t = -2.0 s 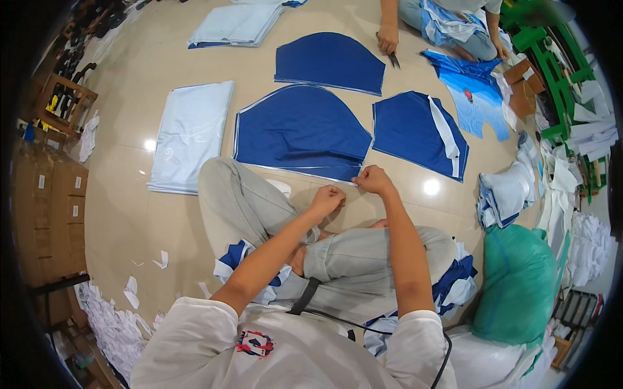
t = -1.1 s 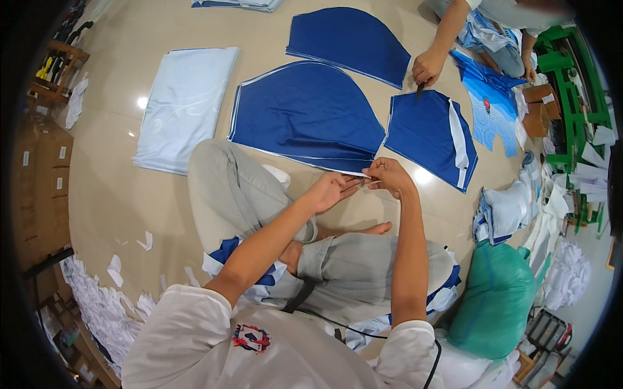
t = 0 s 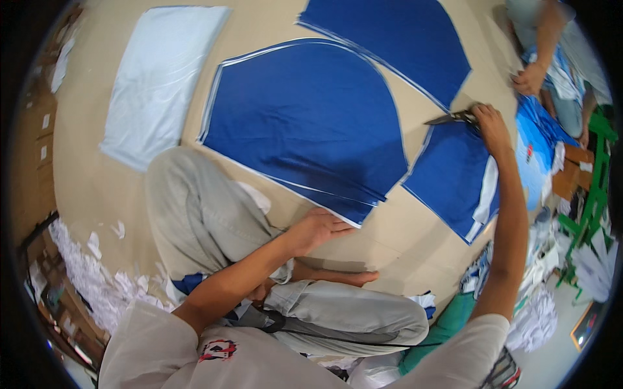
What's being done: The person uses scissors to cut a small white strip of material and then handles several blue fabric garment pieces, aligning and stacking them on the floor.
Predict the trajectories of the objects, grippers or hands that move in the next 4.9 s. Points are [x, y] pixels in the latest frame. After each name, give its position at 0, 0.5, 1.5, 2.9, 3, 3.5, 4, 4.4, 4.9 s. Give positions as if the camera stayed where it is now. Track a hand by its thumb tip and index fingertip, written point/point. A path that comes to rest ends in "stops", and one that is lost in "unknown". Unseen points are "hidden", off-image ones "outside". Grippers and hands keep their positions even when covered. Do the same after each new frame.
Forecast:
black scissors: [458, 118] [454, 200] [399, 249] [394, 243] [394, 243] [391, 243] stops
left hand: [335, 223]/[351, 212] [338, 227]/[355, 214] [341, 210]/[350, 213] [338, 204]/[350, 210] stops
right hand: [480, 120]/[473, 109] [474, 230]/[475, 222] [410, 277]/[412, 265] [402, 270]/[404, 256] stops

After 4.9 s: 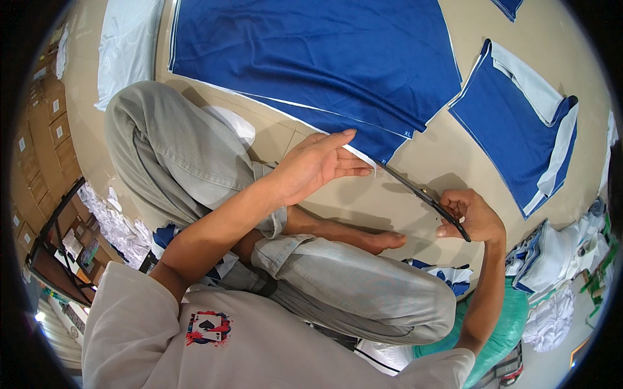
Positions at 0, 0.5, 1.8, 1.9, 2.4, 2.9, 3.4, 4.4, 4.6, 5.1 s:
black scissors: [423, 196] [421, 194] [422, 194] [422, 194] [421, 193] [420, 193] [415, 191] [411, 186] [406, 184] [403, 183]
left hand: [350, 130]/[371, 144] [352, 131]/[372, 144] [348, 129]/[371, 144] [347, 130]/[370, 143] [350, 132]/[371, 142] [350, 132]/[373, 143] [351, 145]/[366, 153] [365, 177]/[370, 177] [367, 177]/[370, 179] [367, 180]/[373, 181]
right hand: [435, 239]/[446, 218] [430, 233]/[446, 218] [428, 231]/[445, 216] [428, 230]/[444, 216] [429, 230]/[445, 216] [428, 229]/[444, 216] [427, 228]/[445, 217] [420, 225]/[441, 209] [415, 222]/[439, 207] [415, 224]/[437, 207]

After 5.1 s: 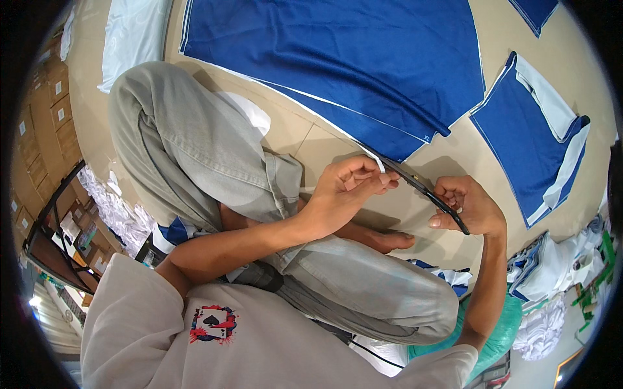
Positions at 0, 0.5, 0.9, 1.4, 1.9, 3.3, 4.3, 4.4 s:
black scissors: [417, 185] [416, 184] [416, 182] [413, 177] [410, 176] [401, 166] [348, 139] [347, 138]
thin white fabric strip: [376, 159] [375, 162] [377, 166] [379, 167] [374, 166] [391, 195] [349, 205] [349, 205]
left hand: [384, 180]/[389, 181] [387, 183]/[391, 182] [389, 187]/[390, 189] [389, 196]/[392, 191] [389, 197]/[392, 190] [392, 210]/[389, 209] [240, 49]/outside [241, 48]/outside
right hand: [427, 227]/[448, 211] [428, 226]/[449, 214] [428, 227]/[449, 211] [423, 217]/[443, 206] [421, 218]/[444, 206] [415, 208]/[438, 196] [353, 175]/[378, 172] [353, 174]/[378, 172]

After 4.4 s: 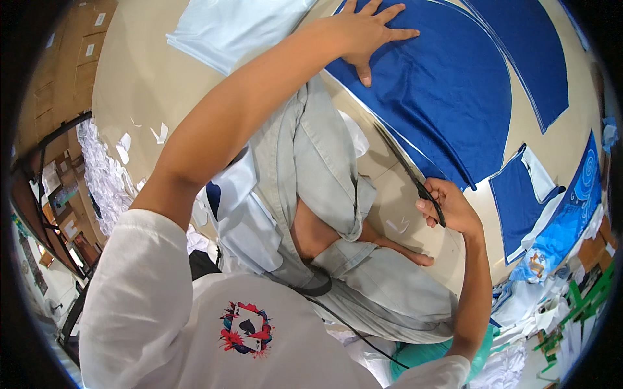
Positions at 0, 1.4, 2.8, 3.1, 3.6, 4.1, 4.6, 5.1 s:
black scissors: [413, 176] [408, 158] [405, 149] [403, 147] [404, 148] [401, 145] stops
right hand: [415, 202]/[427, 204] [412, 183]/[424, 189] [410, 177]/[425, 181] [409, 176]/[424, 179] [409, 179]/[425, 182] [407, 173]/[422, 177] stops

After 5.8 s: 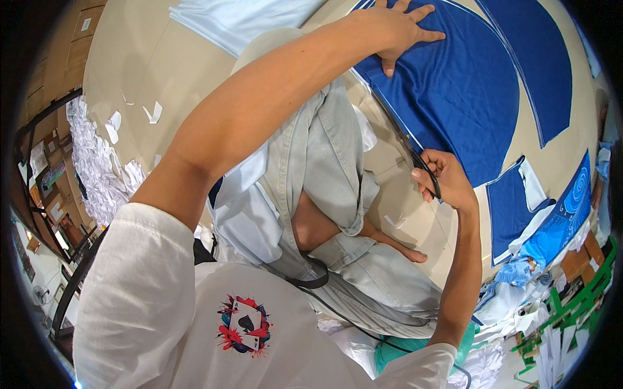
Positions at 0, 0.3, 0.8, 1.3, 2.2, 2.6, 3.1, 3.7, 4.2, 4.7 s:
black scissors: [407, 141] [406, 139] [403, 132] [403, 133] [465, 246] [454, 264] [451, 269] [446, 275] stops
large blue sleeve panel: [451, 85] [451, 85] [451, 85] [451, 85] [458, 88] [457, 81] [449, 82] [463, 109] [455, 94] [461, 96]
right hand: [408, 172]/[424, 177] [408, 167]/[422, 174] [404, 160]/[420, 168] [404, 163]/[420, 170] [450, 266]/[466, 276] [435, 287]/[438, 289] [424, 279]/[433, 275] [458, 203]/[466, 199] [464, 177]/[480, 171] [464, 170]/[486, 162]

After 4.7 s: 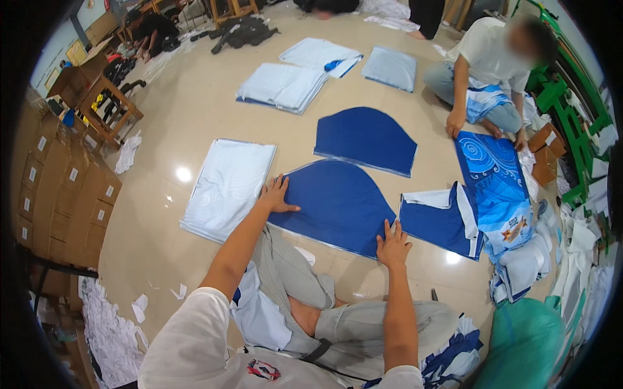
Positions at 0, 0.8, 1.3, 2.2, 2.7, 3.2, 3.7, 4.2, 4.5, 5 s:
large blue sleeve panel: [333, 205] [318, 236] stops
blue fabric piece with pale reverse: [257, 313] [249, 307] [335, 219] [412, 204] [442, 181] [367, 228] [365, 238] [351, 257] [330, 268] [353, 277]
left hand: [298, 212]/[285, 178] [234, 280]/[232, 271] [331, 154]/[325, 148] [433, 85]/[416, 65] [433, 84]/[431, 58] [440, 150]/[438, 134] [353, 152]/[348, 146] [344, 201]/[341, 186] [308, 211]/[307, 199] [350, 254]/[337, 237]
right hand: [379, 237]/[387, 221] [262, 295]/[266, 270] [407, 206]/[403, 195] [501, 154]/[489, 152] [505, 155]/[499, 134] [408, 212]/[440, 191] [443, 211]/[431, 205] [394, 251]/[393, 239] [381, 257]/[382, 249] [379, 254]/[381, 241]

